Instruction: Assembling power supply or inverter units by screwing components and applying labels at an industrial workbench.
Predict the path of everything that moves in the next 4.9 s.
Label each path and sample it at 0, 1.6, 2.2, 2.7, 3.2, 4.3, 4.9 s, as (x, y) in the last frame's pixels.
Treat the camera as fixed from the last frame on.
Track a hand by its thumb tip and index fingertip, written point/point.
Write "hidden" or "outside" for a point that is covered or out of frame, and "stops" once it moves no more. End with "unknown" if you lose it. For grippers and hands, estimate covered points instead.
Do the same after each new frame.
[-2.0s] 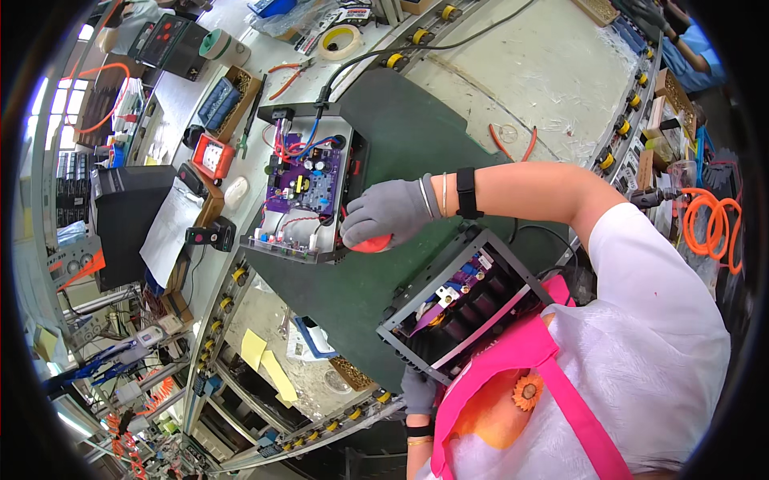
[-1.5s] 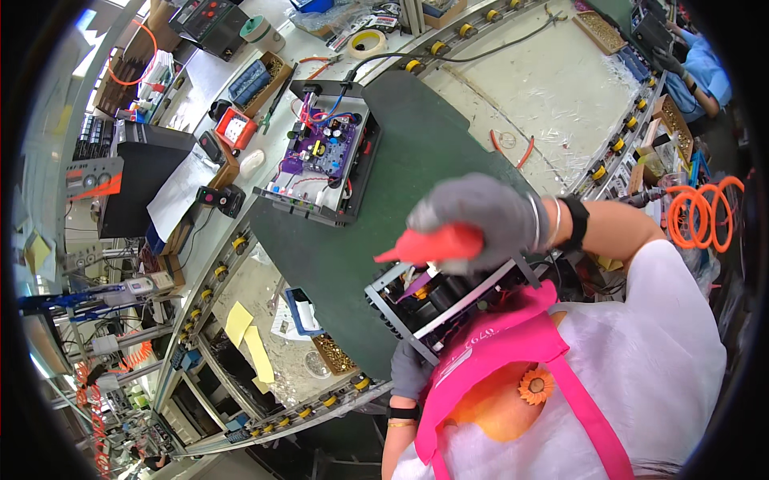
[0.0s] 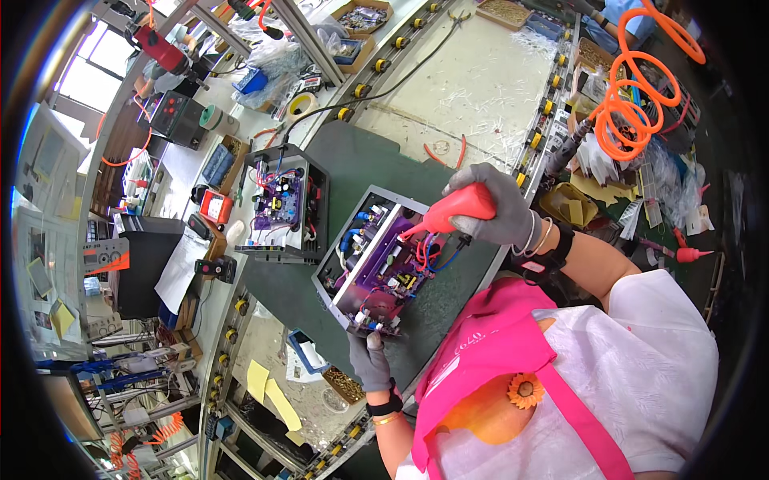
red squeeze glue bottle: (457, 209) (409, 269) (374, 291) (393, 303) (388, 299) (430, 287) (404, 301)
open inverter unit with purple circuit board: (387, 262) (371, 262) (371, 258) (374, 256) (373, 251) (346, 244) (339, 248)
left hand: (370, 333)/(362, 316) (379, 334)/(373, 321) (379, 334)/(368, 317) (348, 321)/(347, 305) (336, 322)/(341, 301) (281, 289)/(312, 285) (280, 282)/(314, 281)
right hand: (457, 222)/(457, 185) (420, 280)/(410, 248) (391, 302)/(375, 270) (410, 314)/(395, 295) (393, 317)/(380, 298) (446, 306)/(435, 290) (417, 311)/(400, 297)

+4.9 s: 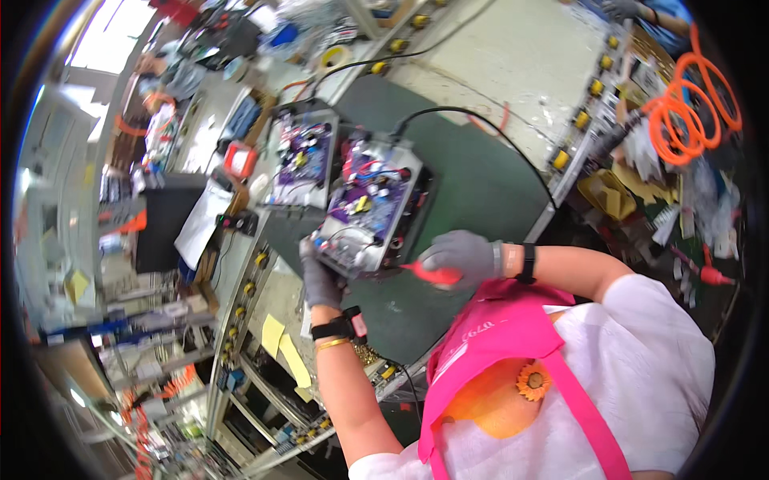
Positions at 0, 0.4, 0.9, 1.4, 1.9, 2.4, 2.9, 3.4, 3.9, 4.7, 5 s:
red squeeze glue bottle: (435, 272) (570, 197) (641, 241) (647, 217) (663, 219) stops
white sticker sheet with red triangles: hidden (309, 321) (334, 321) (379, 318) (468, 308) (429, 346) (422, 350) (398, 333) (375, 308) (382, 328) (416, 336)
left hand: (306, 236)/(343, 236) (322, 318)/(321, 322) (339, 294)/(337, 282) (361, 325)/(355, 316) (462, 314)/(429, 285) (444, 326)/(406, 306) (441, 320)/(422, 307) (428, 307)/(412, 292) (418, 296)/(403, 278) (425, 306)/(409, 290) (444, 314)/(426, 298)
right hand: (445, 282)/(431, 266) (586, 197)/(587, 167) (650, 234)/(664, 231) (658, 205)/(669, 206) (578, 226)/(575, 212) (454, 327)/(436, 312) (447, 315)/(436, 307) (434, 302)/(427, 293) (416, 270)/(411, 267) (434, 300)/(422, 290) (454, 305)/(448, 297)

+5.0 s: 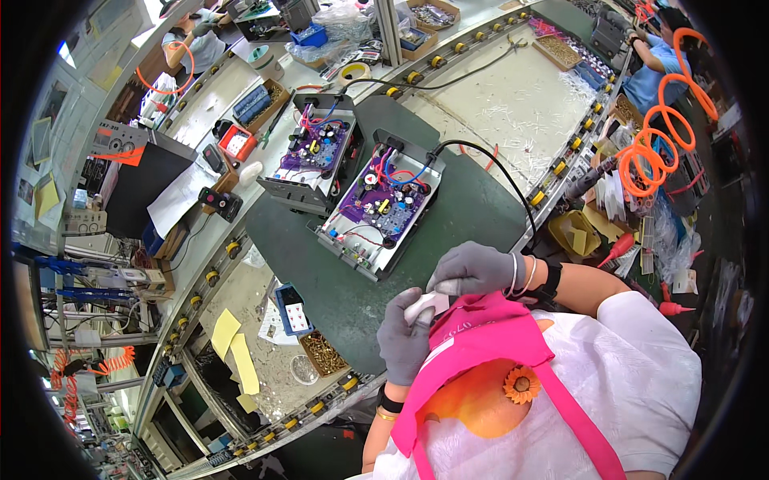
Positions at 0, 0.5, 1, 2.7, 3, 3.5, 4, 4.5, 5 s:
white sticker sheet with red triangles: (427, 305) (401, 329) (264, 406) stops
white sticker sheet with red triangles: (297, 317) (297, 317) (297, 317) (292, 314) (298, 316) (302, 315) (323, 322) (375, 326) (405, 327)
left hand: (431, 309)/(414, 293) (398, 337)/(386, 320) (277, 382)/(271, 384) (297, 320)/(293, 318) (296, 320)/(295, 317) (304, 314)/(305, 307) (344, 331)/(336, 326) (388, 319)/(361, 297) (406, 322)/(384, 310)
right hand: (444, 296)/(437, 291) (436, 222)/(437, 224) (448, 291)/(440, 288) (452, 289)/(445, 287) (461, 291)/(456, 290) (460, 297)/(454, 294) (357, 320)/(335, 287) (393, 313)/(373, 297) (418, 310)/(403, 302)

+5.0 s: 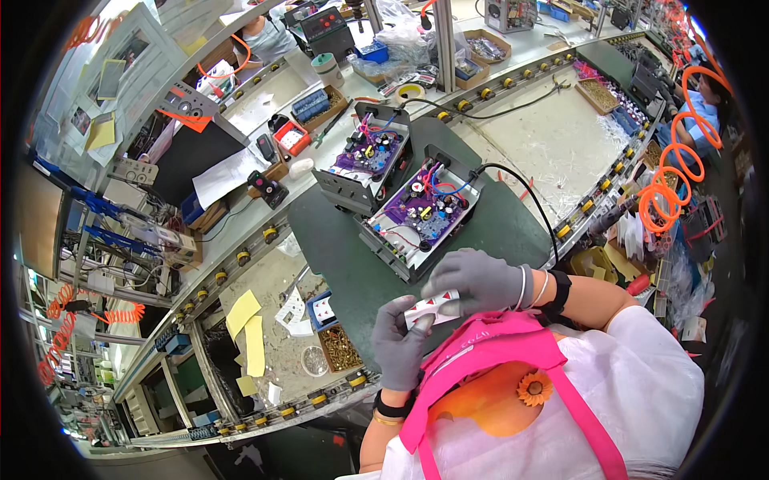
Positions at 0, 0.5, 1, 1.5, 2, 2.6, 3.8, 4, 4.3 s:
white sticker sheet with red triangles: (433, 310) (440, 316) (443, 319) (451, 323) (446, 316) (404, 253) (432, 243) (451, 241) (460, 248)
left hand: (430, 315)/(411, 302) (440, 318)/(428, 306) (442, 323)/(432, 311) (445, 324)/(437, 314) (447, 321)/(434, 306) (417, 275)/(397, 255) (443, 272)/(402, 240) (457, 271)/(420, 237) (442, 291)/(411, 260)
right hand: (444, 304)/(431, 295) (455, 312)/(448, 304) (456, 319)/(451, 308) (454, 321)/(457, 312) (454, 312)/(448, 305) (401, 212)/(396, 213) (444, 271)/(439, 254) (458, 263)/(457, 250) (453, 165)/(451, 169)

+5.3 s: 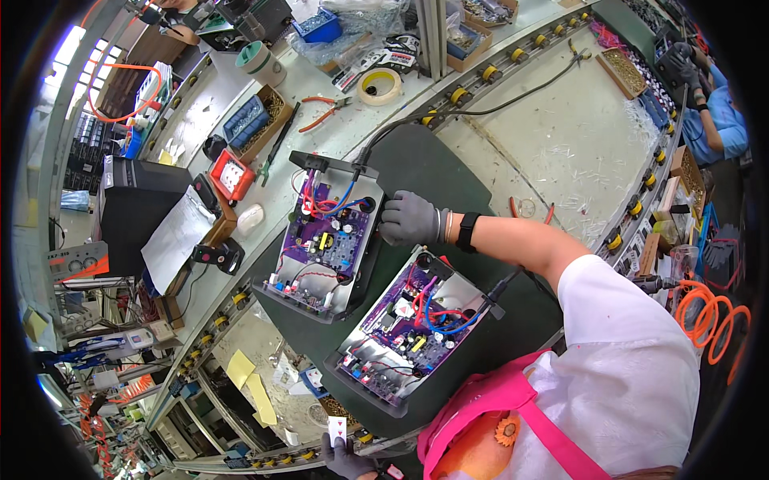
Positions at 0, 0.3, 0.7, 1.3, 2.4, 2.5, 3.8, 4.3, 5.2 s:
open inverter unit with purple circuit board: (415, 329) (415, 329) (415, 329) (414, 328) (397, 372) (402, 378) (356, 341) stops
open inverter unit with purple circuit board: (322, 238) (322, 238) (320, 242) (346, 227) (380, 241) stops
white sticker sheet with red triangles: (338, 430) (318, 415) (316, 383) stops
long strip of barcode labels: hidden hidden hidden hidden (651, 348) (649, 347) (511, 479) (450, 478) (469, 470)
left hand: (340, 441)/(326, 434) (325, 430)/(303, 424) (315, 396)/(293, 387) (405, 361)/(366, 356) (373, 416)/(347, 401) (389, 414)/(365, 402) outside/(524, 453) outside/(365, 475) (489, 456)/(451, 437)
right hand: (388, 233)/(389, 230) (398, 221)/(389, 218) (377, 148)/(363, 129) (399, 163)/(408, 156) (643, 353)/(643, 351) (647, 348)/(646, 348) (547, 452)/(525, 441) (532, 425)/(526, 418) (487, 425)/(475, 422)

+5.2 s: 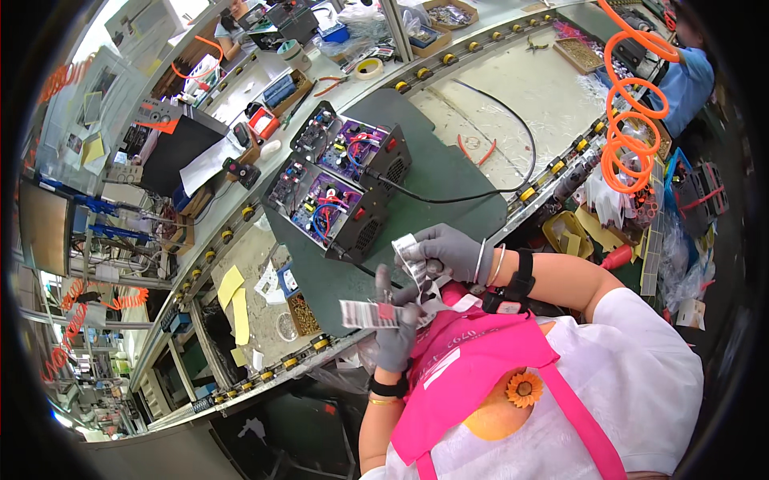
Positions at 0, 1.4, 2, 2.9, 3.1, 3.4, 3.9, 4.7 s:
long strip of barcode labels: (390, 313) (375, 291) (371, 282) (350, 306) (349, 305) (350, 303) (351, 302) (377, 231)
narrow white barcode label: hidden hidden (395, 257) (376, 251) (374, 251) (375, 251) (372, 252) (414, 218)
left hand: (413, 302)/(376, 271) (413, 283)/(394, 270) (402, 272)/(393, 264) (367, 290)/(366, 279) (368, 289)/(368, 280) (370, 287)/(370, 278) (369, 285)/(369, 276) (406, 223)/(391, 209)
right hand: (408, 255)/(399, 258) (414, 278)/(406, 272) (404, 260)/(397, 259) (355, 236)/(353, 233) (354, 236)/(352, 234) (354, 235)/(353, 233) (352, 234)/(351, 232) (409, 214)/(402, 210)

